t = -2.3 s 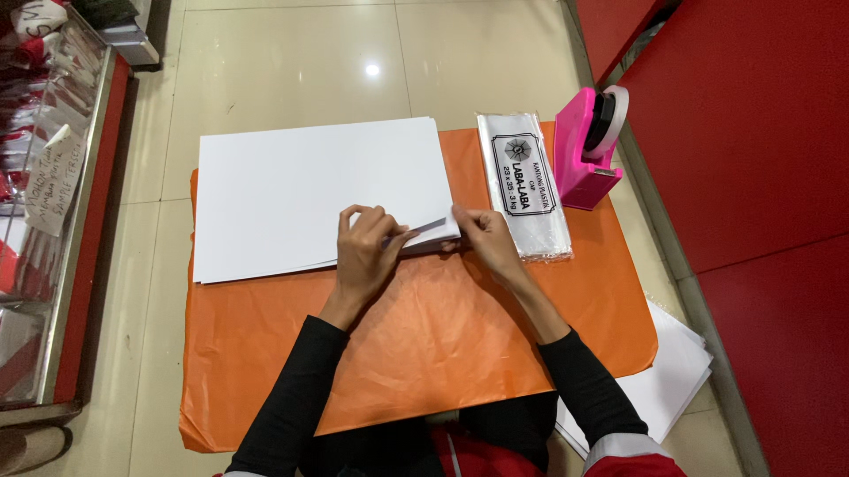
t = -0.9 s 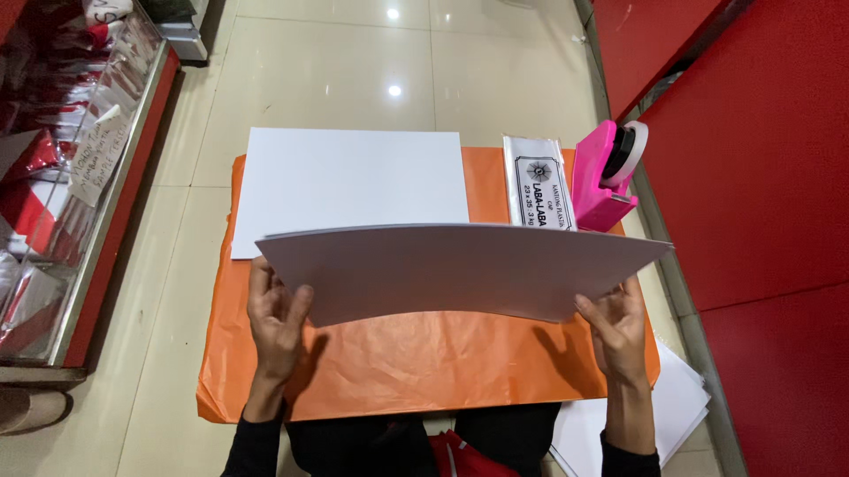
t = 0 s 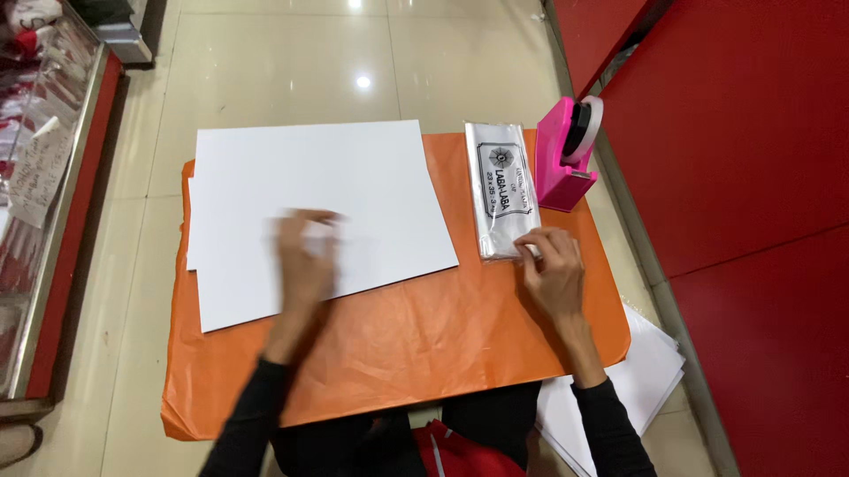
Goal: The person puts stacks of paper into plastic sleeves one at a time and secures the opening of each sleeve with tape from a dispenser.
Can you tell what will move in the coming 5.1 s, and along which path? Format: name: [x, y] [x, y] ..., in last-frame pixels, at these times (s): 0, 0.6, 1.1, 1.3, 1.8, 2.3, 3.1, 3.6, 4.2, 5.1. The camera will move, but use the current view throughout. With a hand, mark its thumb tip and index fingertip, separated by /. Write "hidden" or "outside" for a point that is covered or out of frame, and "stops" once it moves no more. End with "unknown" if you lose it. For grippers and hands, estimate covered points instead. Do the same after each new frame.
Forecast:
clear plastic sleeve: hidden hidden hidden hidden hidden hidden [544, 331] [371, 353] [384, 328] [351, 280]
left hand: [332, 237]/[334, 219] [496, 252]/[499, 248] [491, 250]/[503, 248] [510, 254]/[516, 247] [509, 255]/[511, 254] [520, 269]/[518, 267] [549, 436]/[562, 436] [156, 392]/[183, 391] [324, 185]/[325, 181] [325, 240]/[335, 219]
right hand: [519, 244]/[519, 246] [511, 265]/[505, 254] [515, 268]/[509, 264] [515, 260]/[513, 255] [526, 257]/[534, 244] [505, 282]/[504, 271] [499, 272]/[507, 273] [510, 239]/[520, 244] [514, 245]/[496, 230] [432, 199]/[431, 196]

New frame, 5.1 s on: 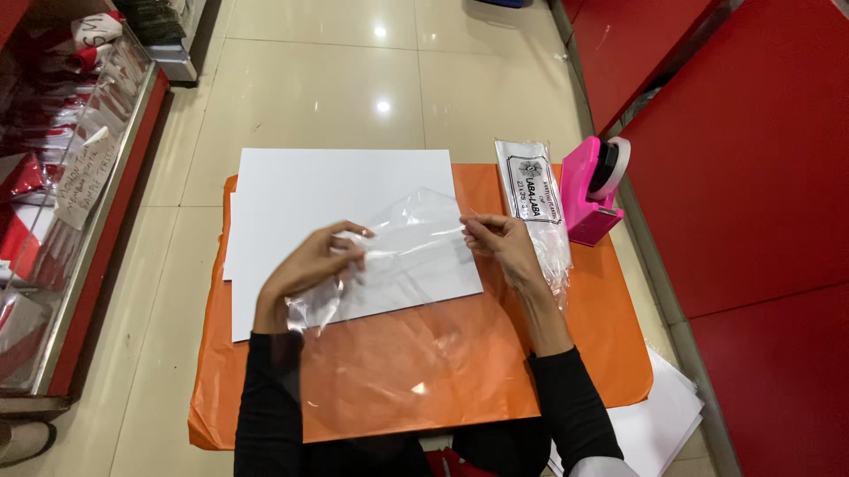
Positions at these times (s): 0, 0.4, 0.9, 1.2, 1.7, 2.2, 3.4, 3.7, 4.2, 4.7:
clear plastic sleeve: [385, 298] [385, 303] [380, 304] [397, 294] [376, 273] [419, 208] [502, 271] [415, 232] [308, 211] [323, 238]
left hand: [364, 257]/[374, 238] [252, 193]/[266, 200] [447, 266]/[440, 255] [361, 210]/[368, 218] [427, 259]/[428, 219] [365, 244]/[397, 218] [449, 372]/[510, 349] [373, 271]/[393, 246] [242, 277]/[257, 230] [275, 254]/[291, 255]
right hand: [467, 225]/[465, 221] [472, 223]/[474, 218] [423, 245]/[448, 255] [449, 228]/[475, 238] [429, 250]/[430, 209] [467, 228]/[468, 203] [505, 231]/[515, 184] [467, 266]/[423, 273] [466, 287]/[490, 236] [431, 208]/[429, 181]

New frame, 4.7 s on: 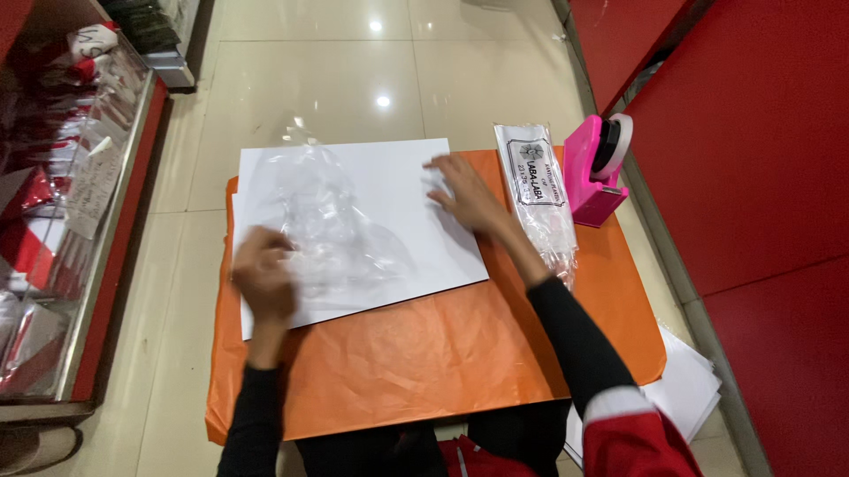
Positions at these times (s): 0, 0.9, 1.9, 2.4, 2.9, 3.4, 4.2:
thin stack of white paper: [354, 228] [367, 240] [455, 114] [422, 186] [422, 132] [428, 193] [457, 187]
clear plastic sleeve: [325, 232] [342, 244] [373, 291] [373, 291] [373, 291] [373, 291] [367, 261]
left hand: [279, 250]/[295, 251] [345, 255]/[347, 251] [304, 192]/[246, 157] [310, 175]/[289, 151] [365, 204]/[380, 193] [387, 217]/[389, 213] [397, 387]/[398, 366]
right hand: [432, 197]/[429, 171] [445, 177]/[447, 152] [568, 180]/[577, 166] [516, 215]/[527, 197] [509, 189]/[516, 178] [502, 190]/[488, 127] [486, 219]/[466, 185]

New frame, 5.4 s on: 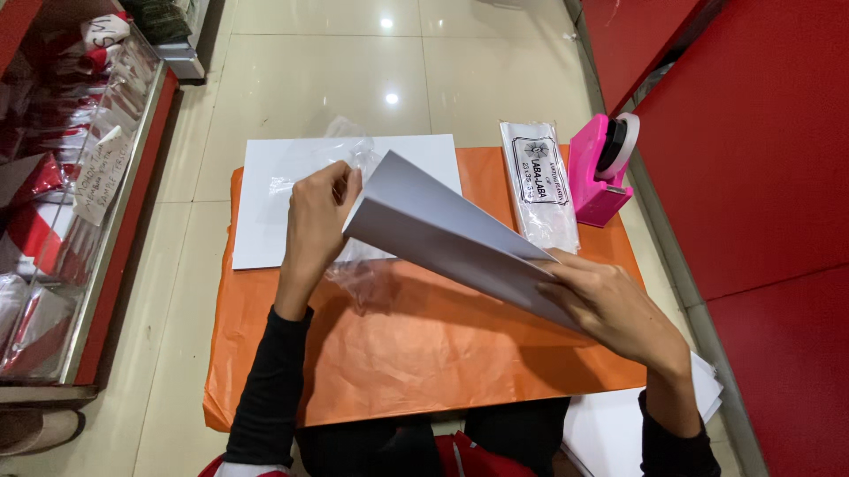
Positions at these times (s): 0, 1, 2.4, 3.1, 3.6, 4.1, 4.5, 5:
thin stack of white paper: [484, 252] [496, 248] [413, 292] [418, 234] [422, 236] [416, 247] [430, 299] [436, 315]
clear plastic sleeve: [338, 219] [345, 195] [315, 216] [361, 137] [369, 145] [380, 165] [394, 206] [373, 224]
left hand: [353, 177]/[352, 203] [338, 205]/[366, 173] [445, 275]/[452, 231] [343, 205]/[331, 205] [309, 210]/[321, 211] [337, 204]/[334, 196] [313, 188]/[335, 191] [253, 190]/[294, 187]
right hand: [538, 281]/[527, 285] [531, 276]/[522, 274] [464, 247]/[465, 201] [489, 218]/[492, 187] [492, 217]/[494, 189] [491, 214]/[491, 193] [478, 219]/[477, 206] [469, 230]/[469, 212]

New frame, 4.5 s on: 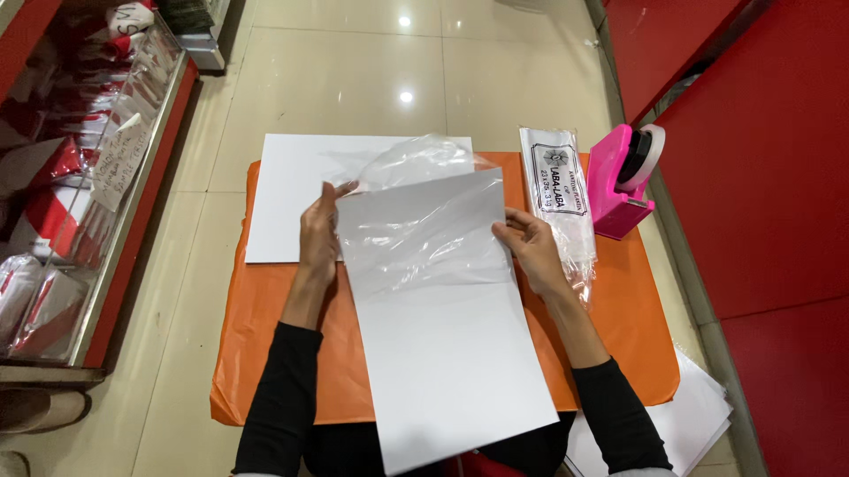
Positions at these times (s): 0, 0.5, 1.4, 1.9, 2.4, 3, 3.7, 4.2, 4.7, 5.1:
thin stack of white paper: [442, 305] [446, 321] [409, 204] [435, 206] [410, 265] [382, 248] [421, 194] [431, 191] [393, 261] [380, 260]
clear plastic sleeve: [418, 212] [398, 229] [333, 158] [359, 157] [323, 250] [309, 209] [366, 144] [386, 147] [345, 252] [349, 245]
left hand: [331, 187]/[352, 190] [271, 186]/[311, 184] [324, 217]/[311, 209] [369, 210]/[359, 262] [406, 188]/[411, 188] [429, 180]/[435, 181] [319, 203]/[316, 216] [350, 209]/[353, 224] [436, 192]/[431, 168] [462, 196]/[462, 196]
right hand: [495, 226]/[494, 212] [484, 236]/[485, 219] [505, 225]/[509, 217] [526, 215]/[535, 201] [499, 238]/[497, 223] [482, 234]/[482, 226] [520, 221]/[533, 209] [525, 217]/[538, 207] [492, 237]/[495, 220] [486, 243]/[485, 229]

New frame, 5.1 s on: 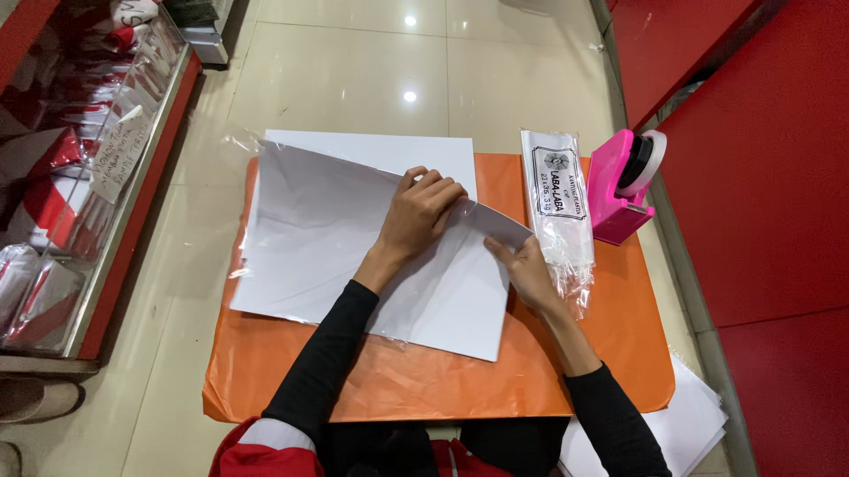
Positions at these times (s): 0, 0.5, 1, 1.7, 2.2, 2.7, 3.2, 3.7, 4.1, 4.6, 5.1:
thin stack of white paper: [378, 258] [422, 186] [425, 180] [385, 266] [372, 254] [425, 183] [412, 181] [364, 167] [340, 178] [350, 184] [350, 189]
clear plastic sleeve: [348, 242] [393, 160] [391, 148] [351, 256] [365, 248] [421, 180] [409, 179] [364, 166] [338, 177] [350, 184] [350, 189]
left hand: [463, 196]/[462, 197] [325, 182]/[277, 188] [330, 191]/[316, 189] [455, 196]/[451, 197] [489, 212]/[487, 206] [328, 188]/[316, 198] [367, 208]/[366, 206] [327, 209]/[338, 216] [297, 200]/[305, 227] [307, 197]/[315, 230] [307, 213]/[319, 228]
right hand: [486, 244]/[485, 230] [521, 219]/[532, 208] [531, 212]/[545, 204] [483, 242]/[482, 229] [480, 246]/[480, 227] [522, 221]/[536, 208] [513, 215]/[562, 203] [435, 276]/[438, 242] [475, 244]/[474, 244] [477, 232]/[478, 237] [505, 223]/[522, 205]

